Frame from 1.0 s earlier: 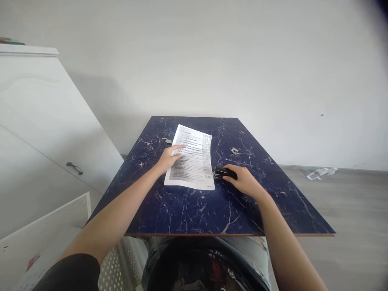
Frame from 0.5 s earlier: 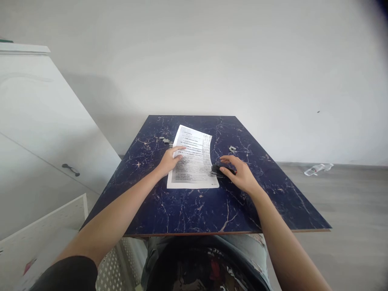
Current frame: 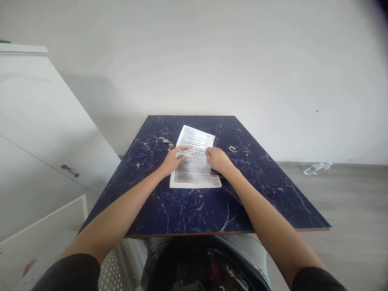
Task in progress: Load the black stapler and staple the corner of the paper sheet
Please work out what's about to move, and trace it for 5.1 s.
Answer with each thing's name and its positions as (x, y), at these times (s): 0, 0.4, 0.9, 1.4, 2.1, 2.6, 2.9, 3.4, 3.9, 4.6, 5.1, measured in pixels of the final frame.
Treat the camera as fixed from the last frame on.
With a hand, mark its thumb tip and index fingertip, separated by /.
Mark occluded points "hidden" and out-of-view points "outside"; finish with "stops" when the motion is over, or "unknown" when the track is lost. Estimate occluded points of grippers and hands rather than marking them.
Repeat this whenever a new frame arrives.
printed paper sheets: (196, 158) (195, 158) (195, 157) (195, 157) (195, 157) (195, 157) (195, 157) (192, 156) (190, 157) (187, 165) (188, 167)
black stapler: (217, 172) (215, 173) (215, 173) (227, 173) (229, 173) (230, 172) (223, 174) stops
left hand: (184, 156)/(189, 149) (185, 155)/(189, 148) (185, 155)/(189, 147) (185, 155)/(189, 148) (185, 155)/(189, 148) (185, 155)/(189, 148) (184, 155)/(189, 148) (181, 154)/(185, 147) (180, 154)/(184, 147) (179, 160)/(177, 153) (186, 167)/(189, 162)
right hand: (207, 151)/(207, 156) (206, 154)/(206, 158) (206, 155)/(206, 159) (207, 160)/(205, 161) (205, 161)/(204, 162) (205, 161)/(203, 162) (212, 151)/(210, 158) stops

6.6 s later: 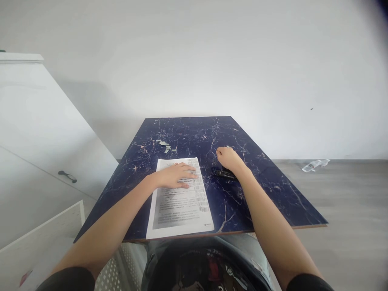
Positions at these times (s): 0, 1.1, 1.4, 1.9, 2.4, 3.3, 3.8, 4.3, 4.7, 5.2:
printed paper sheets: (179, 195) (164, 198) (162, 198) stops
black stapler: (224, 173) (221, 169) (212, 166) (203, 164) (205, 164) (205, 165) (205, 164) (206, 164) (205, 164) (202, 163)
left hand: (190, 189)/(199, 180) (187, 187)/(188, 176) (187, 188)/(188, 177) (186, 188)/(188, 177) (188, 186)/(188, 176) (185, 160)/(190, 159) (182, 161)/(185, 160) (188, 168)/(190, 160) (188, 166)/(190, 163) (187, 165)/(188, 164)
right hand: (220, 153)/(218, 158) (220, 177)/(218, 169) (210, 171)/(211, 167) (198, 168)/(198, 162) (212, 151)/(211, 160) (213, 152)/(212, 160) (213, 153)/(212, 160) (214, 153)/(213, 160) (213, 151)/(214, 160) (202, 168)/(205, 166)

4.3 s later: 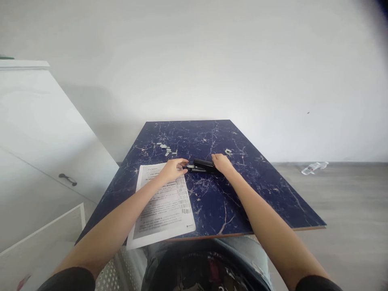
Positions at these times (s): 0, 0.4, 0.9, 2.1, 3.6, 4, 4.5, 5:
black stapler: (205, 167) (205, 166) (202, 166) (199, 159) (202, 164) stops
left hand: (188, 170)/(190, 163) (188, 168)/(190, 165) (187, 167)/(188, 166) (182, 159)/(187, 158) (179, 154)/(182, 155) (187, 160)/(190, 162) (190, 164)/(186, 161) (192, 168)/(189, 164)
right hand: (213, 155)/(212, 162) (213, 153)/(213, 162) (201, 171)/(204, 168) (206, 159)/(195, 159) (203, 168)/(202, 164) (202, 169)/(200, 165) (199, 167)/(197, 156) (194, 169)/(191, 167)

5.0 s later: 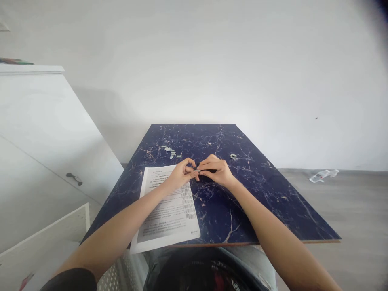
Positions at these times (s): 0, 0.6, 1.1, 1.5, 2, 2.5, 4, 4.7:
short staple strip: (198, 170) (239, 154) (234, 156) stops
left hand: (199, 172)/(194, 168) (181, 155)/(185, 163) (181, 156)/(183, 164) (183, 160)/(183, 166) (186, 171)/(186, 170) (195, 176)/(197, 172) (193, 183)/(187, 188) (193, 183)/(187, 187)
right hand: (200, 174)/(197, 171) (240, 154)/(241, 152) (234, 157)/(236, 155) (233, 157)/(236, 156) (217, 173)/(213, 166) (215, 176)/(212, 170) (205, 173)/(204, 164) (211, 171)/(208, 165)

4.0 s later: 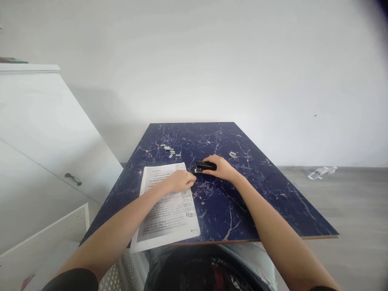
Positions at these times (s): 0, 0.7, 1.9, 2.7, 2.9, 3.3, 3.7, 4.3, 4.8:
printed paper sheets: (166, 205) (166, 205) (166, 205) (166, 205) (166, 205) (181, 192) (170, 198) (155, 205) (155, 205)
black stapler: (206, 168) (212, 166) hidden (257, 179) stops
left hand: (192, 181)/(187, 186) (192, 182)/(186, 186) (187, 173)/(188, 178) (189, 179)/(189, 179) (186, 191)/(189, 180) (196, 189)/(201, 180) (188, 174)/(183, 176) (170, 179)/(167, 175) (165, 188)/(167, 177)

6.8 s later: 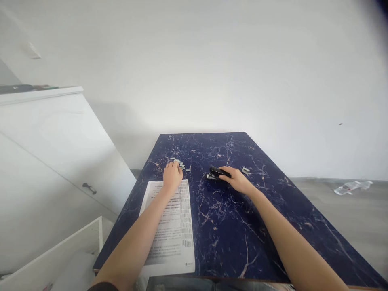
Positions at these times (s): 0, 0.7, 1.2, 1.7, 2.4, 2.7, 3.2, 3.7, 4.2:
silver staple strip: (187, 170) (187, 170) (196, 173) (194, 166) (199, 170) (201, 173) hidden hidden hidden
left hand: (179, 168)/(179, 167) (183, 166)/(186, 163) (197, 174)/(201, 175) (195, 169)/(196, 165) (199, 172)/(205, 172) (202, 173)/(205, 176) (209, 182)/(208, 179) (204, 181)/(203, 178) (197, 171)/(198, 166)
right hand: (220, 174)/(217, 170) (228, 172)/(223, 168) (229, 170)/(224, 171) (232, 174)/(223, 173) (224, 172)/(222, 169) (219, 180)/(218, 173) (217, 184)/(215, 176) (223, 182)/(221, 175) (222, 181)/(221, 175)

